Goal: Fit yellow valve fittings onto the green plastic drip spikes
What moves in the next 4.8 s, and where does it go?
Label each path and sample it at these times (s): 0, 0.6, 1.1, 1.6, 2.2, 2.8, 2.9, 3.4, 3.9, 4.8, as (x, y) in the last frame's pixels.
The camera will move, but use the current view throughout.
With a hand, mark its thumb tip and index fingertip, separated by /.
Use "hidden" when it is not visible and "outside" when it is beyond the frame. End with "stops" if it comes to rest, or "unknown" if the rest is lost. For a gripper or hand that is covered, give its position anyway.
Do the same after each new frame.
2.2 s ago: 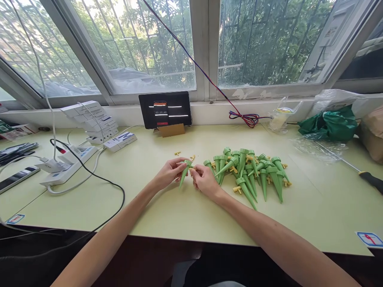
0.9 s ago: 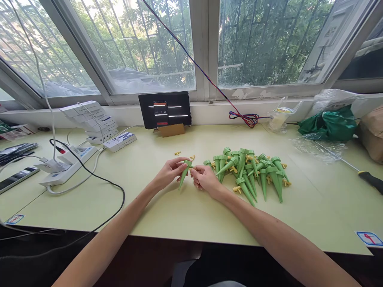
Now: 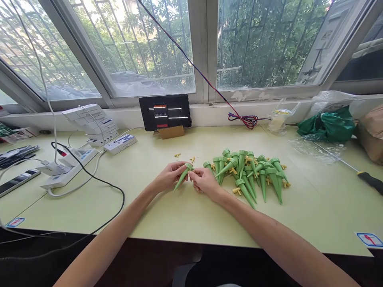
green plastic drip spike: (183, 176) (178, 176) (178, 177) (177, 175) (178, 174) (177, 174) (178, 174) (176, 175) (186, 178) (188, 183)
left hand: (188, 166)/(193, 168) (190, 169)/(186, 179) (189, 170)/(184, 180) (189, 170)/(185, 181) (189, 168)/(186, 180) (189, 169)/(186, 181) (189, 170)/(186, 181) (188, 167)/(187, 175) (190, 169)/(190, 173) (177, 158)/(177, 164)
right hand: (187, 172)/(191, 180) (186, 172)/(191, 183) (185, 173)/(191, 185) (185, 171)/(190, 185) (187, 166)/(188, 184) (187, 168)/(188, 185) (186, 168)/(188, 185) (185, 171)/(188, 185) (193, 171)/(194, 180) (200, 174)/(195, 174)

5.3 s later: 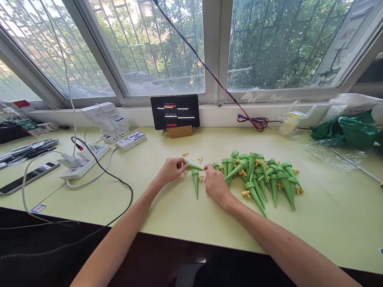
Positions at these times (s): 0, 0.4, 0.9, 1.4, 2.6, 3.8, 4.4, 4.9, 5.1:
green plastic drip spike: (196, 182) (196, 182) (196, 182) (196, 182) (195, 185) (189, 172) (190, 173) stops
yellow valve fitting: (201, 178) (201, 178) (201, 178) (201, 178) hidden (197, 168) stops
left hand: (188, 165)/(186, 169) (189, 168)/(186, 172) (186, 162)/(188, 162) (186, 159)/(187, 159) (197, 171)/(194, 174) (194, 162)/(194, 162) (194, 163)/(194, 162) (195, 165)/(195, 165) (195, 166)/(195, 165)
right hand: (207, 174)/(202, 171) (207, 174)/(202, 170) (206, 174)/(202, 170) (206, 171)/(202, 170) (192, 183)/(196, 190) (203, 169)/(201, 171) (202, 170)/(200, 172) (201, 170)/(199, 173) (200, 171)/(199, 175)

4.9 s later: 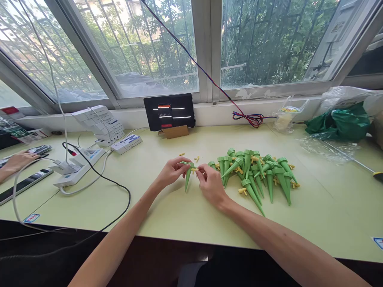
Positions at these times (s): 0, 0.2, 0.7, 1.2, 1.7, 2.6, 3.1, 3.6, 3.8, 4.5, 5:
right hand: (197, 170)/(196, 173) (196, 171)/(196, 175) (195, 170)/(198, 181) (195, 171)/(195, 174) (194, 172)/(195, 180) (193, 174)/(196, 184) (192, 174)/(200, 186) (192, 175)/(194, 175) (193, 175)/(195, 177) (194, 174)/(194, 174) (194, 171)/(197, 183)

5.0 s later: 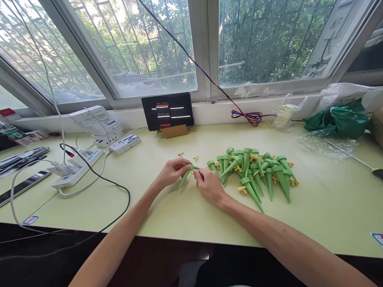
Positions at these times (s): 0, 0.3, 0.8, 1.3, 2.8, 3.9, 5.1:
right hand: (194, 170)/(196, 182) (194, 175)/(193, 175) (193, 176)/(193, 176) (193, 175)/(194, 181) stops

